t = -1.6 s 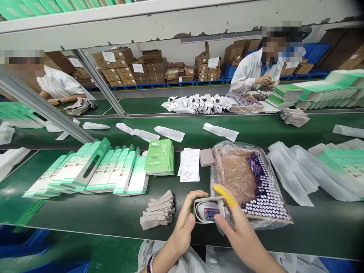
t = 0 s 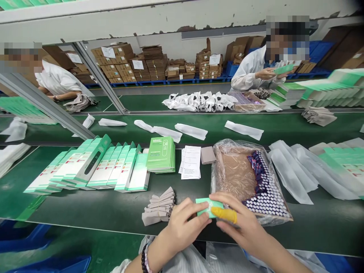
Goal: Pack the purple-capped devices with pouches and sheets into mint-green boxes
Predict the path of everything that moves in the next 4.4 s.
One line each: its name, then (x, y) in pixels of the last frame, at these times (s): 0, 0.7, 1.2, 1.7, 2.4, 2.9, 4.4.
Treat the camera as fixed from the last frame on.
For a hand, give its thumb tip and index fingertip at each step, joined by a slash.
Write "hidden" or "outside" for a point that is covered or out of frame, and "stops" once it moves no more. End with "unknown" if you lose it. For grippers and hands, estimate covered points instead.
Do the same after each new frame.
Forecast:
mint-green box: (209, 207) (221, 117) (227, 118) stops
green booklet: (160, 152) (160, 152) (160, 152) (147, 144) (198, 182) (207, 200) (205, 195)
white printed sheet: (191, 162) (191, 162) (189, 162) (189, 165) (199, 193) (209, 209) (203, 200)
flat gray square pouch: (208, 154) (208, 154) (208, 154) (208, 154) (208, 154) (208, 154) (205, 191)
left hand: (207, 218)/(211, 218) (175, 207)/(178, 199) (166, 171)/(165, 162) (145, 147)/(144, 143) (196, 188)/(194, 175) (204, 199)/(208, 191) (198, 187)/(201, 179)
right hand: (220, 220)/(211, 209) (224, 116)/(225, 116) (192, 178)/(188, 167) (197, 176)/(195, 179) (205, 207)/(202, 195) (212, 179)/(204, 174) (204, 184)/(201, 173)

